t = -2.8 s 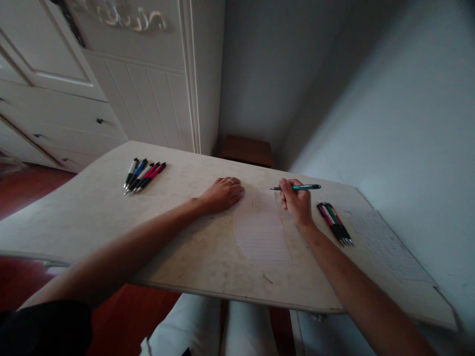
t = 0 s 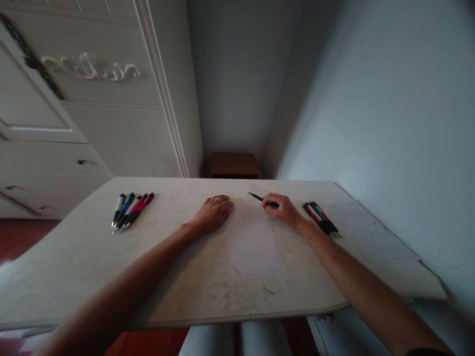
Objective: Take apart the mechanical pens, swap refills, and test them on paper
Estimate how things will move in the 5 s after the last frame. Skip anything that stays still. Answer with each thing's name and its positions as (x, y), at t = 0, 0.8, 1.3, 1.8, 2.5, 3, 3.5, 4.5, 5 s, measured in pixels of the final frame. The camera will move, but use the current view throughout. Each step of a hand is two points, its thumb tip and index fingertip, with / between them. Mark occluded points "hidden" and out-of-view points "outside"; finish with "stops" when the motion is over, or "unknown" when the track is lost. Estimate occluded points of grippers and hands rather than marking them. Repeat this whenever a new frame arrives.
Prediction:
teal pen with black grip: (265, 201) (276, 183) (275, 191) (271, 198) (271, 205) (313, 201) (329, 216) stops
right hand: (266, 207)/(262, 209) (276, 187)/(273, 185) (276, 185)/(274, 185) (271, 191)/(271, 184) (268, 197)/(264, 187) (309, 193)/(307, 186) (324, 207)/(320, 209) (252, 213)/(251, 218) (257, 219)/(253, 223)

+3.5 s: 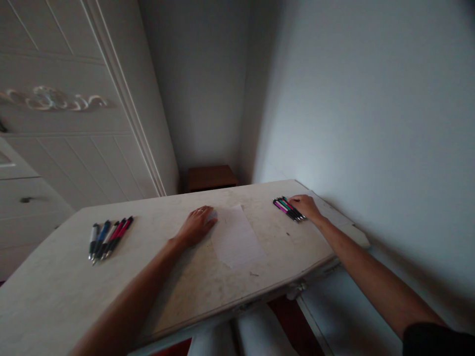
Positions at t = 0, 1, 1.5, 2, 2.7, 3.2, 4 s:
pink pen (barrel): (112, 237) (112, 237) (119, 235) (178, 213) (239, 212) (235, 207) (237, 210)
left hand: (215, 219)/(215, 210) (116, 246)/(111, 245) (116, 243)/(119, 245) (172, 205)/(160, 204) (239, 216)/(235, 207) (233, 213)/(232, 210) (231, 213)/(225, 222)
right hand: (289, 200)/(287, 203) (233, 216)/(233, 221) (237, 220)/(235, 225) (237, 219)/(235, 226) (235, 215)/(236, 217) (248, 194)/(245, 205) (243, 204)/(244, 212)

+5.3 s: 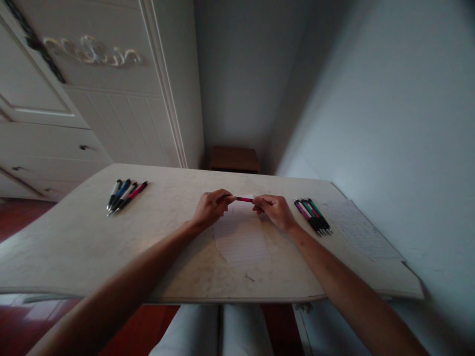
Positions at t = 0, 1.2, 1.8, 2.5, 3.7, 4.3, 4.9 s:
pink pen (barrel): (244, 200) (245, 196) (243, 196) (243, 198) (236, 200) (223, 202) (224, 204)
left hand: (234, 195)/(232, 204) (239, 198)/(234, 192) (238, 197)/(233, 196) (240, 202)/(234, 196) (231, 191)/(225, 208) (222, 201)/(223, 199) (222, 204)/(222, 203)

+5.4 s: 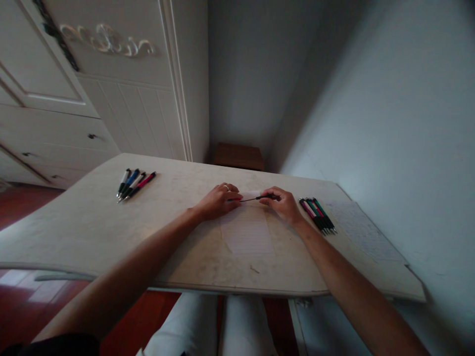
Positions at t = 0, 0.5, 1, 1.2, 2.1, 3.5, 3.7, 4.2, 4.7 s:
black pen grip section: (269, 197) (266, 199) (270, 195) (268, 197) (264, 192) (253, 200) (253, 200) (250, 200) (250, 200)
left hand: (240, 203)/(243, 200) (240, 200)/(241, 201) (235, 196)/(235, 198) (233, 196)/(233, 197) (238, 200)/(239, 194) (248, 201)/(245, 202) (248, 200)/(244, 204) (247, 191)/(237, 208) (247, 192)/(235, 209)
right hand: (259, 199)/(261, 196) (260, 200)/(260, 200) (264, 197)/(263, 197) (262, 198)/(262, 199) (265, 193)/(260, 188) (260, 197)/(260, 209) (260, 198)/(260, 209) (257, 202)/(257, 206) (261, 196)/(257, 205)

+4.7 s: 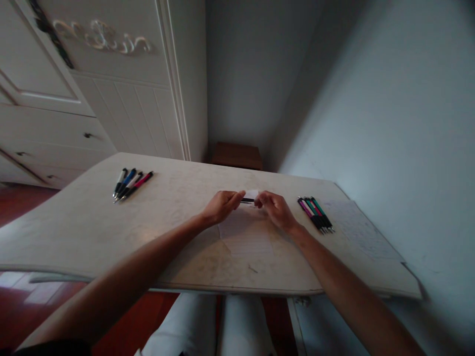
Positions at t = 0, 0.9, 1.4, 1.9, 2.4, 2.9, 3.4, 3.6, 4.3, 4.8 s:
pink pen (barrel): (231, 198) (231, 198) (231, 198) (231, 198) (231, 198) (230, 198) (225, 194) (221, 196) (215, 187) (214, 193)
black pen grip section: (248, 200) (245, 200) (239, 208) (228, 211) stops
thin pen refill: (247, 204) (247, 204) (247, 204) (247, 204) (247, 204) (247, 204) (247, 204) (247, 204) (247, 204) (218, 202)
left hand: (245, 191)/(233, 208) (243, 195)/(233, 210) (235, 210)/(239, 206) (223, 186)/(220, 191) (214, 188)/(210, 192) (230, 194)/(229, 192) (227, 195)/(231, 195) (226, 196)/(228, 196) (221, 188)/(225, 187) (222, 195)/(224, 196)
right hand: (259, 196)/(256, 205) (253, 201)/(257, 199) (259, 196)/(256, 197) (268, 187)/(265, 195) (265, 193)/(277, 205) (267, 191)/(275, 205) (263, 193)/(271, 207) (263, 194)/(270, 208) (248, 206)/(245, 194) (243, 209)/(237, 202)

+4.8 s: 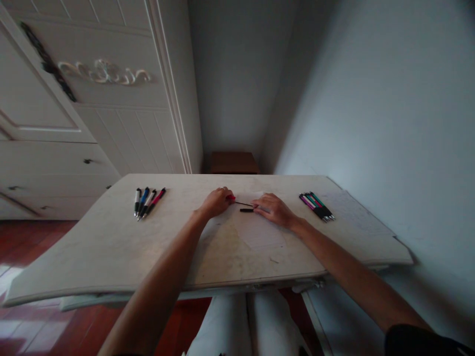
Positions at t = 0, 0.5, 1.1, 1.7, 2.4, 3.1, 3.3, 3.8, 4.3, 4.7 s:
pink pen (barrel): (230, 199) (234, 196) (236, 196) (239, 196) (243, 200) (248, 201) (246, 199) (243, 196) (244, 200) (246, 200)
thin pen refill: (244, 204) (250, 199) (258, 192) (254, 196) (253, 201) (254, 200) (249, 197) (246, 193) (249, 198) (251, 196)
left hand: (231, 200)/(233, 201) (234, 197)/(236, 199) (239, 197)/(239, 199) (242, 198)/(242, 199) (246, 203)/(247, 202) (252, 204)/(251, 200) (248, 200)/(248, 196) (246, 197)/(243, 195) (247, 201)/(247, 199) (249, 202)/(250, 199)
right hand: (254, 210)/(248, 205) (259, 202)/(255, 199) (271, 192)/(269, 184) (268, 196)/(264, 188) (265, 198)/(261, 190) (266, 198)/(261, 188) (266, 197)/(262, 189) (264, 204)/(262, 205) (263, 206)/(262, 207) (267, 196)/(266, 198)

